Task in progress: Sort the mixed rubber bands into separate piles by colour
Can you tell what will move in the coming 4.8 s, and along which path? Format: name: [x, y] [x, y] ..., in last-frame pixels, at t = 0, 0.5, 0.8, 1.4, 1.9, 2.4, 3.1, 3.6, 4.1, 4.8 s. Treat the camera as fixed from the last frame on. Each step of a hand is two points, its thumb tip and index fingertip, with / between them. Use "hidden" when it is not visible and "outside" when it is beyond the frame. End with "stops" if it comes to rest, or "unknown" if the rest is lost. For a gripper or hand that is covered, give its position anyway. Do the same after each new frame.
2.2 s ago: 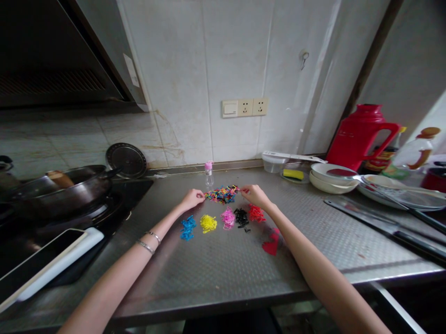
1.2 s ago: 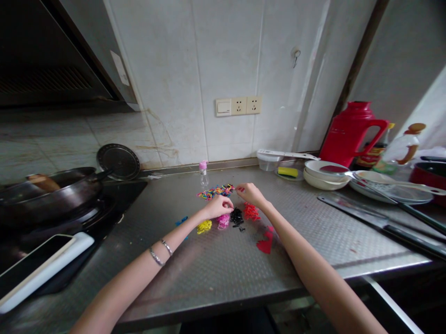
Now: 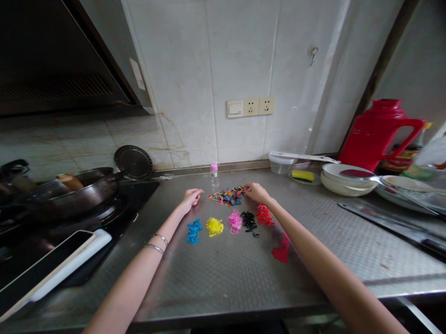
blue rubber band: hidden hidden hidden hidden hidden hidden hidden [230, 194] [194, 225] hidden
left hand: [202, 190]/[203, 193] [204, 190]/[204, 194] [204, 192]/[204, 194] [211, 199]/[210, 197] [209, 198]/[209, 198] [226, 202]/[227, 203] [212, 193]/[213, 195] [204, 194]/[205, 196] stops
right hand: [247, 191]/[243, 189] [248, 191]/[243, 188] [247, 190]/[242, 187] [240, 206]/[232, 207] [241, 199]/[236, 200] [247, 196]/[242, 195] [241, 202]/[239, 202] [232, 198]/[230, 197] [198, 228]/[192, 227] [242, 195]/[241, 195]

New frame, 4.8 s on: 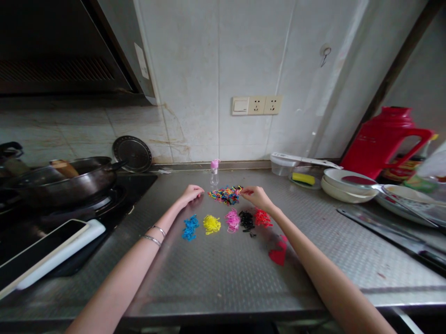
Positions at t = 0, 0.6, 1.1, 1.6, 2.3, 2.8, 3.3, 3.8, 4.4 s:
black rubber band: hidden hidden hidden hidden [232, 197] [245, 209] hidden hidden hidden
left hand: [203, 191]/[204, 193] [230, 204]/[232, 200] [227, 202]/[225, 202] [227, 197]/[227, 197] [232, 198]/[232, 199] [245, 208]/[245, 208] [230, 195]/[229, 198] [215, 192]/[214, 197] [203, 191]/[204, 194]
right hand: [242, 194]/[240, 194] [249, 198]/[246, 197] [250, 198]/[246, 198] [251, 197]/[248, 196] [251, 197]/[247, 196] [250, 197]/[246, 196] [250, 199]/[245, 198] [245, 211]/[239, 216] [247, 201]/[243, 204]

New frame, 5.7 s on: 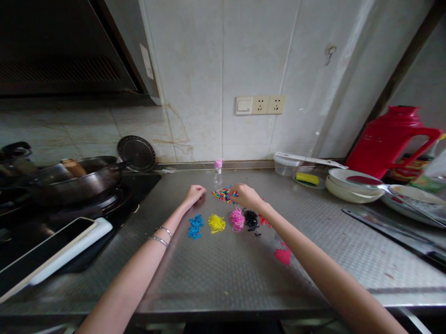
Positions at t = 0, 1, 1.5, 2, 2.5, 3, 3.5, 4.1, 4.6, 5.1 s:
left hand: [204, 190]/[206, 192] [205, 191]/[206, 193] [211, 194]/[214, 191] [212, 194]/[214, 192] [212, 192]/[214, 194] [260, 203]/[263, 205] [237, 191]/[236, 193] [207, 188]/[207, 191] stops
right hand: [232, 196]/[230, 197] [242, 189]/[239, 189] [268, 189]/[265, 190] [267, 191]/[265, 191] [267, 192]/[264, 191] [267, 191]/[264, 191] [265, 193]/[261, 194] [266, 200]/[260, 204] [252, 192]/[247, 190] [249, 194]/[243, 191]

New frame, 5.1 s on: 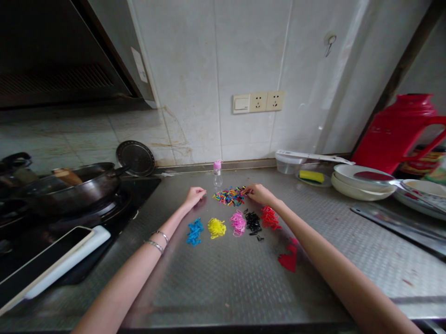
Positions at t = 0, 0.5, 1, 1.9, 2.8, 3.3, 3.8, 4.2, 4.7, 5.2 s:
yellow rubber band: hidden hidden hidden hidden [227, 199] [220, 213] [215, 218] hidden hidden hidden
blue rubber band: hidden hidden hidden hidden hidden hidden hidden hidden [229, 196] [197, 226]
left hand: [206, 192]/[207, 194] [206, 192]/[207, 194] [206, 192]/[207, 194] [213, 193]/[214, 194] [227, 200]/[227, 202] [217, 212]/[217, 213] [215, 219]/[214, 219] [208, 209]/[208, 209] [198, 195]/[198, 200] [198, 196]/[197, 201]
right hand: [250, 195]/[244, 193] [250, 192]/[245, 191] [255, 192]/[249, 189] [258, 197]/[252, 195] [253, 198]/[247, 198] [242, 203]/[238, 202] [239, 205]/[236, 203] [241, 203]/[235, 202] [234, 202]/[228, 199] [199, 227]/[192, 226]

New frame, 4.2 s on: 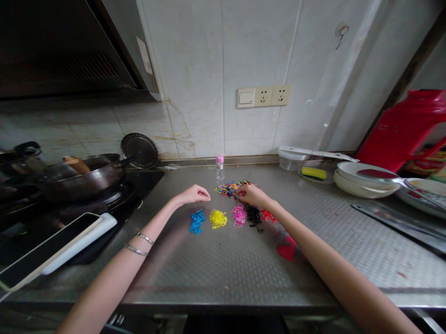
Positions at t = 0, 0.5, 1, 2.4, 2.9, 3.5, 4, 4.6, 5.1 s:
blue rubber band: hidden [230, 189] [199, 216] hidden hidden hidden hidden hidden hidden
left hand: [210, 201]/[210, 201] [200, 188]/[200, 193] [200, 189]/[199, 193] [199, 190]/[199, 193] [199, 191]/[199, 194] [202, 191]/[203, 194] [222, 195]/[221, 195] stops
right hand: [242, 197]/[236, 195] [235, 195]/[230, 192] [201, 216]/[195, 216] [246, 197]/[241, 193] [254, 193]/[250, 189] [270, 190]/[269, 193] stops

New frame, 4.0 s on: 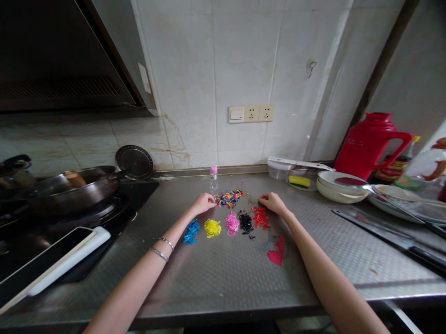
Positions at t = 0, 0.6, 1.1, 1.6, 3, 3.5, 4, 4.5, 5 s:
left hand: [216, 205]/[215, 205] [215, 204]/[216, 205] [216, 204]/[216, 204] [220, 202]/[220, 203] [204, 202]/[204, 203] stops
right hand: [261, 200]/[260, 203] [261, 200]/[260, 202] [261, 200]/[260, 202] [261, 200]/[260, 202] [240, 205]/[235, 203] [238, 206]/[233, 207] [241, 206]/[238, 207] [238, 206]/[237, 207] [251, 207]/[248, 206]

